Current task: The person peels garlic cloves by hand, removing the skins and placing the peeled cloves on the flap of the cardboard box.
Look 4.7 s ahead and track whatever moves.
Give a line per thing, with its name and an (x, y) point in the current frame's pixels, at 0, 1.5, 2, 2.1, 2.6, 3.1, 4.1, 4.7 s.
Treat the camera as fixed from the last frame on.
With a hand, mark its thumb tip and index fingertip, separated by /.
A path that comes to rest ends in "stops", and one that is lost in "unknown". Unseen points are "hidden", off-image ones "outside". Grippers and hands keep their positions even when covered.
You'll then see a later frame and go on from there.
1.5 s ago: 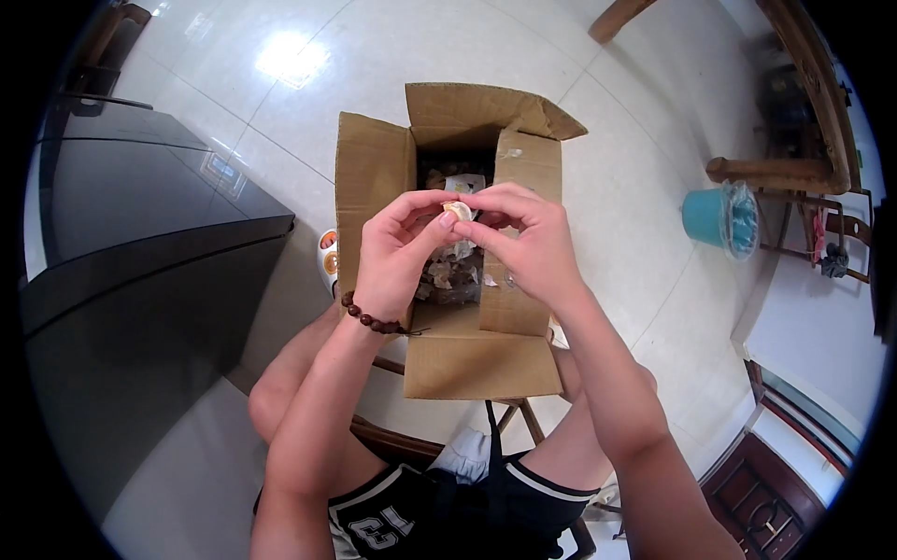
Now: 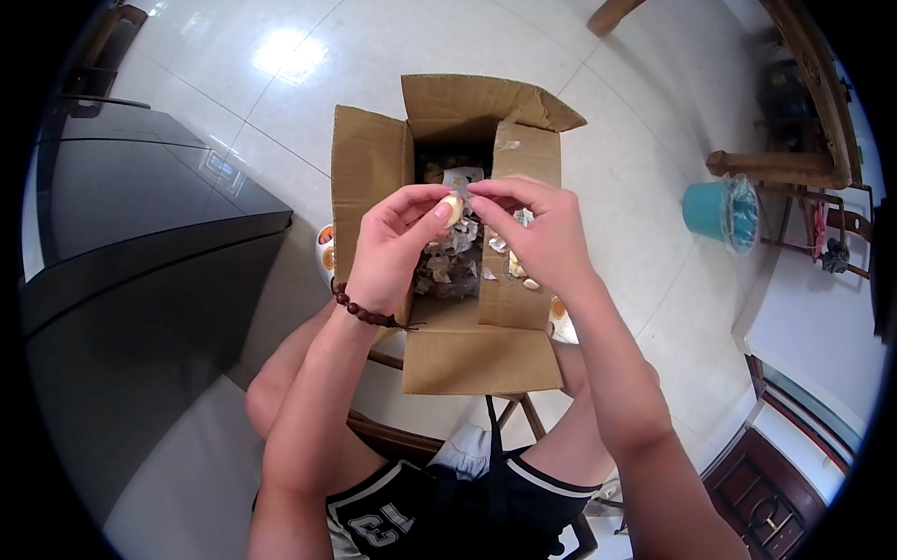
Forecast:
left hand: (439, 206)/(450, 188) (452, 212)/(467, 198) (428, 198)/(439, 177) (434, 200)/(445, 179) (446, 210)/(463, 195) (427, 196)/(438, 175) (452, 223)/(452, 191) (429, 200)/(438, 183)
right hand: (477, 203)/(476, 195) (482, 213)/(491, 217) (484, 235)/(477, 222) (487, 224)/(481, 201) (483, 231)/(484, 214) (480, 248)/(483, 242) (480, 208)/(478, 202) (470, 208)/(472, 197)

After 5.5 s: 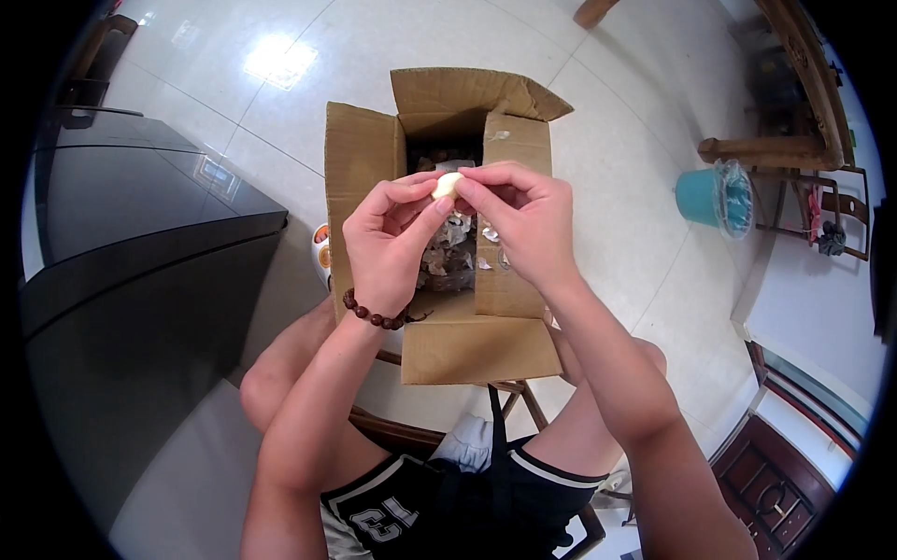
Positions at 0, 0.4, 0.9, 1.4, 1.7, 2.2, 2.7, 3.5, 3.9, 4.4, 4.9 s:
garlic clove: (447, 186) (447, 186) (446, 185) (447, 187) (432, 178) (407, 174) (422, 189) (445, 194) (445, 196) (444, 194) (441, 182)
left hand: (443, 202)/(435, 186) (438, 199)/(431, 188) (439, 201)/(431, 187) (436, 199)/(433, 185) (415, 189)/(419, 177) (402, 177)/(406, 152) (397, 173)/(417, 173) (417, 181)/(445, 185) (421, 182)/(446, 199) (419, 180)/(446, 196) (427, 182)/(447, 181)
right hand: (465, 185)/(461, 174) (471, 185)/(464, 176) (468, 182)/(464, 179) (465, 185)/(473, 193) (457, 198)/(465, 202) (464, 206)/(473, 204) (462, 202)/(454, 171) (461, 201)/(467, 193) (462, 201)/(463, 186) (466, 201)/(468, 194) (462, 211)/(466, 205)

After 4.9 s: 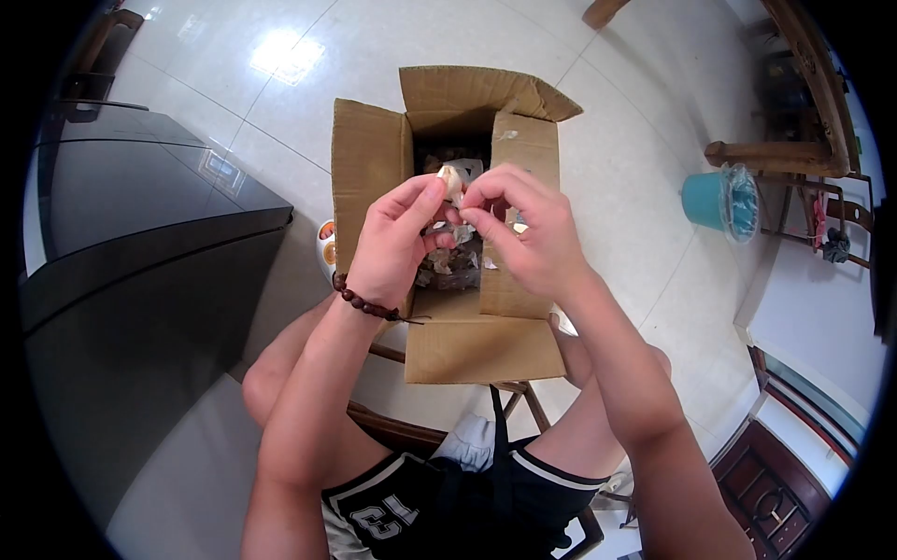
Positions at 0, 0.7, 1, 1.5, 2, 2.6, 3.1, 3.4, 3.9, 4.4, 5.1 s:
garlic clove: (450, 182) (443, 188) (448, 193) (449, 194) (443, 189) (445, 183) (413, 170) (437, 185) (469, 215) stops
left hand: (436, 182)/(456, 182) (453, 201)/(440, 178) (455, 209)/(442, 185) (457, 211)/(446, 178) (427, 179)/(452, 180) (430, 179)/(458, 179) (390, 165)/(422, 162) (411, 171)/(443, 185) (440, 195)/(475, 206) (439, 203)/(467, 200) (438, 194)/(468, 198)
right hand: (471, 212)/(476, 206) (471, 192)/(470, 192) (472, 194)/(467, 197) (478, 196)/(474, 201) (470, 204)/(474, 209) (470, 207)/(476, 212) (474, 215)/(477, 216) (466, 208)/(469, 179) (449, 242)/(451, 195) (454, 238)/(449, 181) (454, 222)/(456, 193)

